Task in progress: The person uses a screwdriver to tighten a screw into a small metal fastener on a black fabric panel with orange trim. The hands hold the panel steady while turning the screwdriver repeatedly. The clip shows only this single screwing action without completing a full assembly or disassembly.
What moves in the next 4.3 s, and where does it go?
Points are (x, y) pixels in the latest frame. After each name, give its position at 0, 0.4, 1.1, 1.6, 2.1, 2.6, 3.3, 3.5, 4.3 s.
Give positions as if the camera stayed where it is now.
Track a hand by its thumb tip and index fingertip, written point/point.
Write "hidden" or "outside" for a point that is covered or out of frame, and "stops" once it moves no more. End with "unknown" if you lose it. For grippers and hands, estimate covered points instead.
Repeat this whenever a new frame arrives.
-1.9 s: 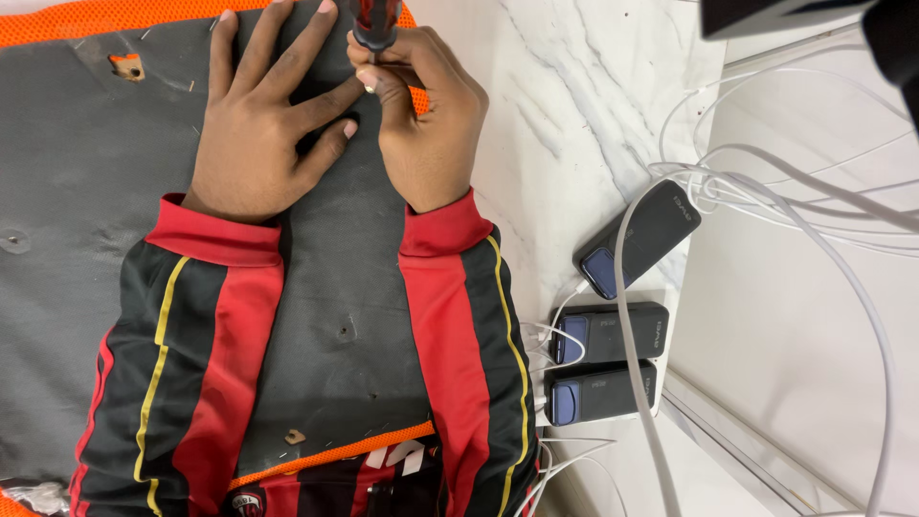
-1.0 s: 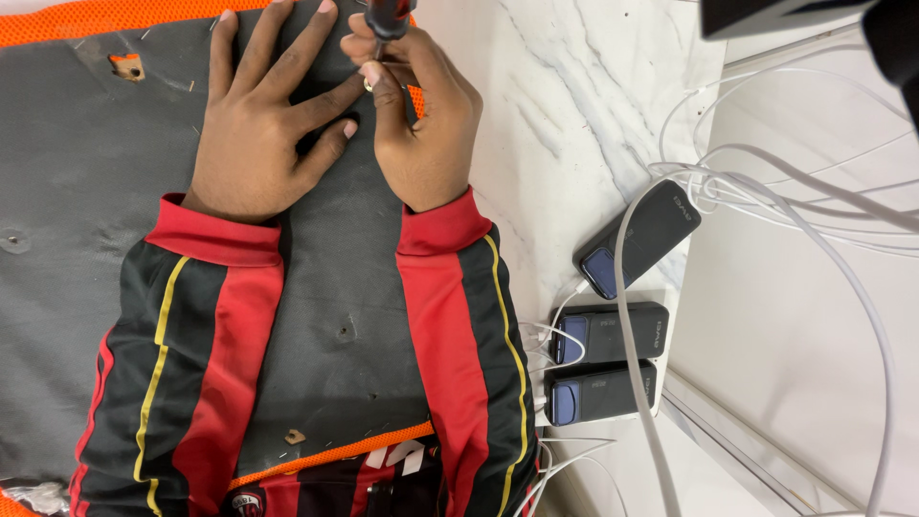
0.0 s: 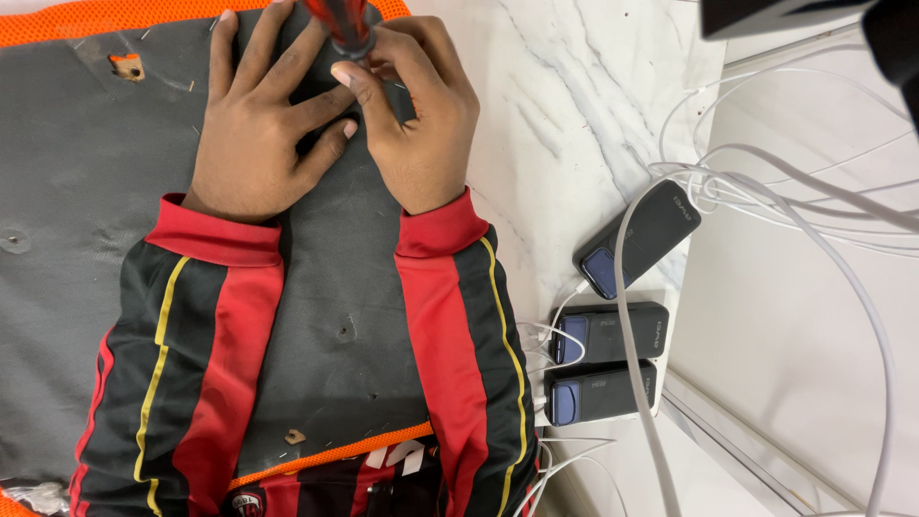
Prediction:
red and black screwdriver: (353, 42) (356, 45) (370, 50) (374, 43) (385, 45) (344, 45) (351, 38) (365, 25) (360, 42)
left hand: (353, 129)/(353, 92) (349, 126)/(353, 92) (350, 128)/(353, 94) (355, 126)/(362, 85) (347, 129)/(355, 114) (370, 173)/(363, 108) (369, 173)/(364, 107) (359, 177)/(369, 103) (365, 178)/(365, 113)
right hand: (341, 62)/(358, 42) (364, 58)/(356, 52) (347, 66)/(361, 48) (374, 59)/(360, 48) (350, 55)/(361, 36) (352, 64)/(364, 48) (349, 57)/(359, 42) (364, 52)/(363, 34) (355, 63)/(350, 48)

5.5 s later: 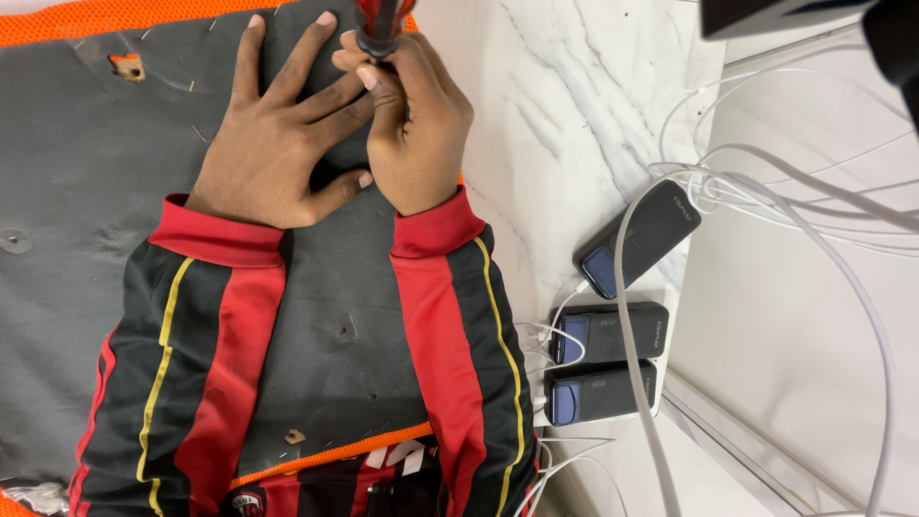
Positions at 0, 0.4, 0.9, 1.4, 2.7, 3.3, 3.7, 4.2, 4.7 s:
red and black screwdriver: (378, 42) (439, 26) (398, 21) (404, 30) (366, 32) (372, 27) (359, 42) (368, 36) (417, 19)
small brass screw: hidden (360, 73) (343, 70) (349, 83) (349, 80) (349, 79) (350, 81) (350, 83) (325, 90)
left hand: (372, 178)/(373, 97) (366, 163)/(380, 71) (332, 110)/(352, 82) (326, 118)/(356, 100) (322, 114)/(355, 97) (324, 116)/(355, 95) (327, 115)/(353, 97) (324, 115)/(354, 96) (323, 90)/(302, 78)
right hand: (376, 58)/(359, 45) (408, 43)/(405, 30) (371, 52)/(374, 34) (387, 54)/(382, 23) (357, 53)/(373, 40) (362, 52)/(374, 29) (350, 63)/(374, 44) (361, 55)/(379, 42) (373, 50)/(387, 35)

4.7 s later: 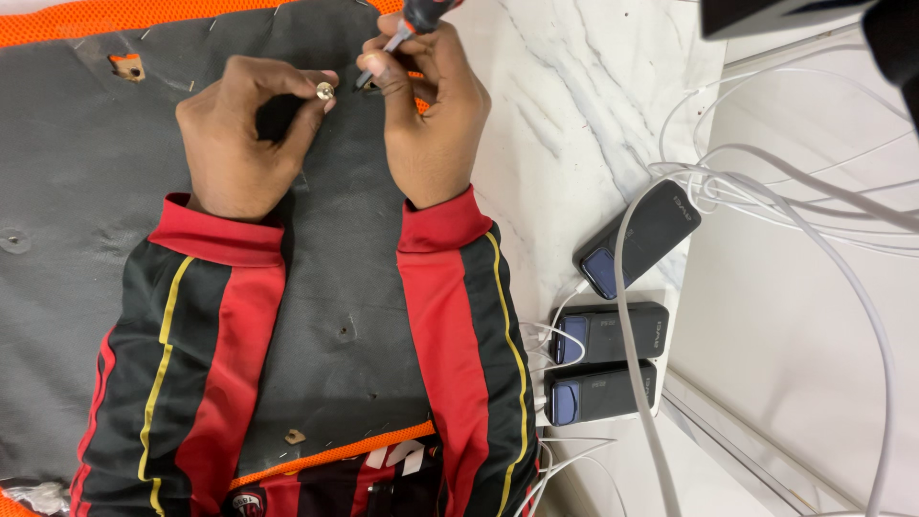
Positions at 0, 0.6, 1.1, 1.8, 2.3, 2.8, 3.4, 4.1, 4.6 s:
red and black screwdriver: (416, 19) (252, 54) (241, 124) stops
small brass screw: (324, 90) (285, 79) (312, 79) (371, 69) (374, 68) (369, 77) (369, 81) stops
left hand: (323, 90)/(302, 78) (287, 72)/(276, 57) (315, 84)/(251, 15) (329, 119)/(348, 104) (329, 116)/(351, 105) (319, 123)/(347, 104) (322, 121)/(350, 103) (321, 107)/(335, 99) (303, 89)/(323, 66)
right hand: (373, 50)/(387, 35) (327, 88)/(319, 78) (321, 92)/(321, 56) (376, 75)/(377, 62) (372, 75)/(376, 61) (368, 82)/(375, 73) (371, 84)/(378, 80) (362, 81)/(377, 92) (310, 154)/(317, 123)

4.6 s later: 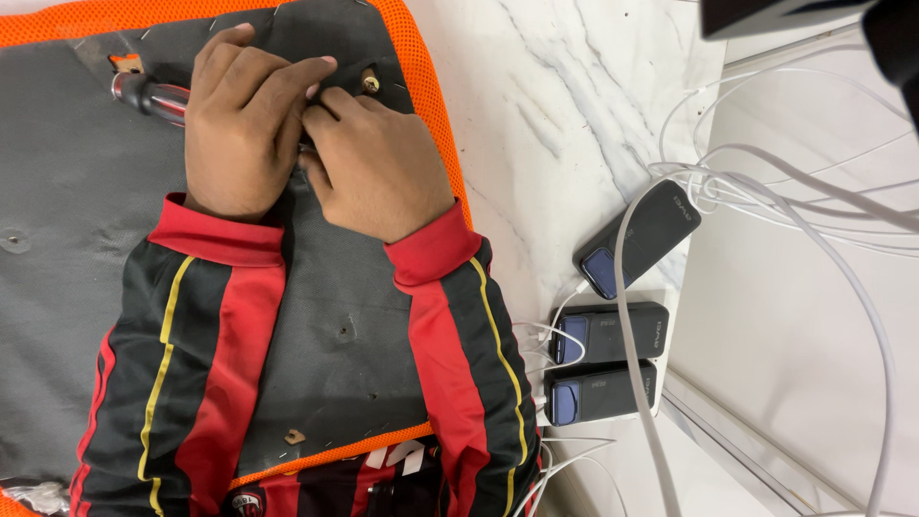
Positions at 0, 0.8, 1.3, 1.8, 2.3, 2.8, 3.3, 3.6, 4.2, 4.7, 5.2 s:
red and black screwdriver: (241, 124) (292, 61) (424, 38) (415, 40) (359, 33) (352, 33) (358, 35) (377, 26) (359, 42) (349, 55) (364, 45)
left hand: (302, 89)/(321, 66) (215, 95)/(47, 13) (347, 147)/(358, 109) (363, 155)/(373, 96) (373, 161)/(366, 99) (372, 160)/(357, 107) (374, 160)/(359, 107) (374, 161)/(369, 101) (373, 161)/(355, 104) (369, 162)/(352, 110) (370, 162)/(359, 106)
right hand: (309, 154)/(316, 123) (344, 105)/(339, 89) (394, 57)/(403, 46) (390, 56)/(392, 36) (380, 68)/(363, 43) (355, 68)/(363, 41) (352, 69)/(367, 48) (379, 65)/(365, 39) (353, 67)/(367, 46) (337, 72)/(373, 57) (362, 66)/(356, 51)

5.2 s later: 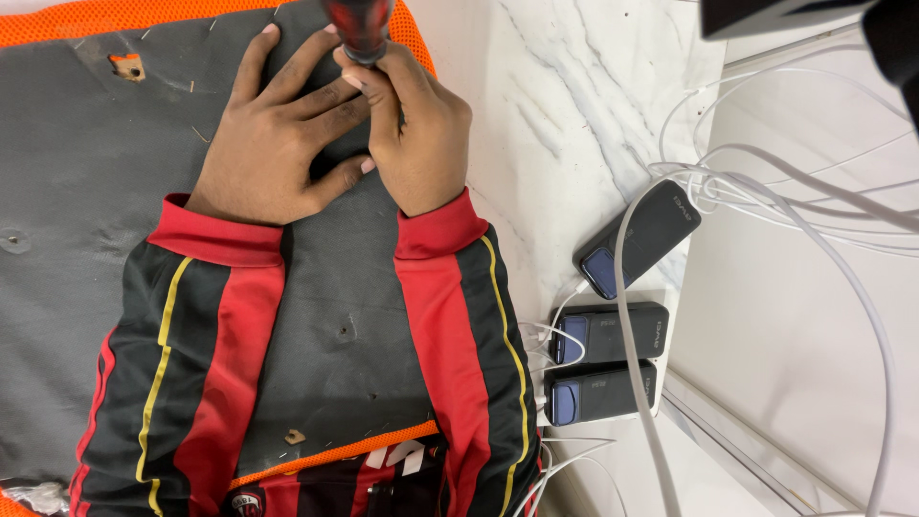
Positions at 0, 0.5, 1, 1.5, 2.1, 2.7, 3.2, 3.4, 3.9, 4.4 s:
red and black screwdriver: (365, 43) (374, 30) (379, 31) (372, 44) (369, 42) (360, 44) (361, 42) (349, 42) (377, 44) (384, 36)
left hand: (371, 161)/(360, 105) (375, 161)/(371, 98) (373, 161)/(371, 98) (376, 187)/(358, 100) (387, 198)/(367, 95) (394, 197)/(373, 96) (389, 197)/(372, 95) (392, 197)/(375, 93) stops
right hand: (363, 65)/(356, 49) (375, 60)/(368, 37) (377, 59)/(369, 41) (352, 68)/(376, 54) (359, 63)/(371, 41) (349, 72)/(373, 46) (368, 64)/(369, 40) (351, 68)/(362, 32) (358, 67)/(381, 47) (371, 60)/(378, 41)

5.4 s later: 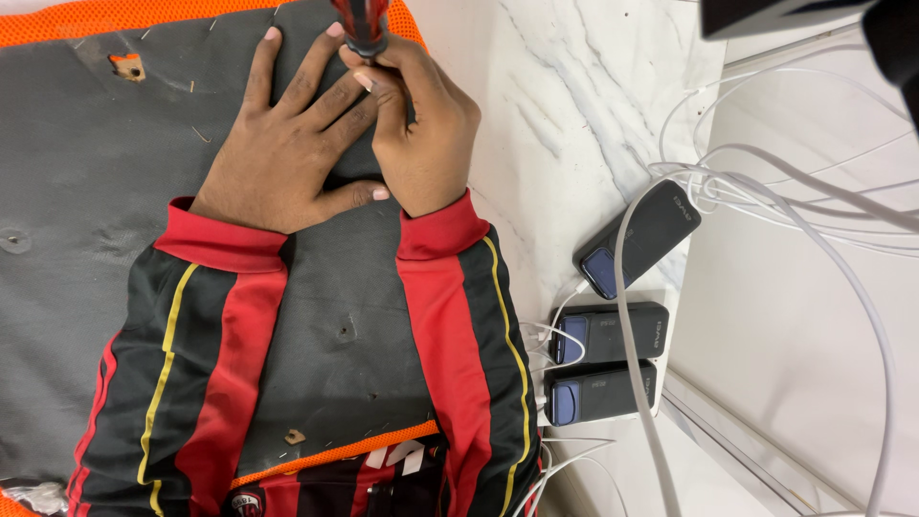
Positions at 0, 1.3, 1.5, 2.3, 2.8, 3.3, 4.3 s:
red and black screwdriver: (366, 40) (377, 37) (370, 34) (385, 35) (366, 42) (369, 47) (360, 38)
right hand: (374, 62)/(366, 43) (367, 63)/(377, 42) (367, 61)/(371, 40) (366, 59)/(370, 40) (359, 68)/(370, 46) stops

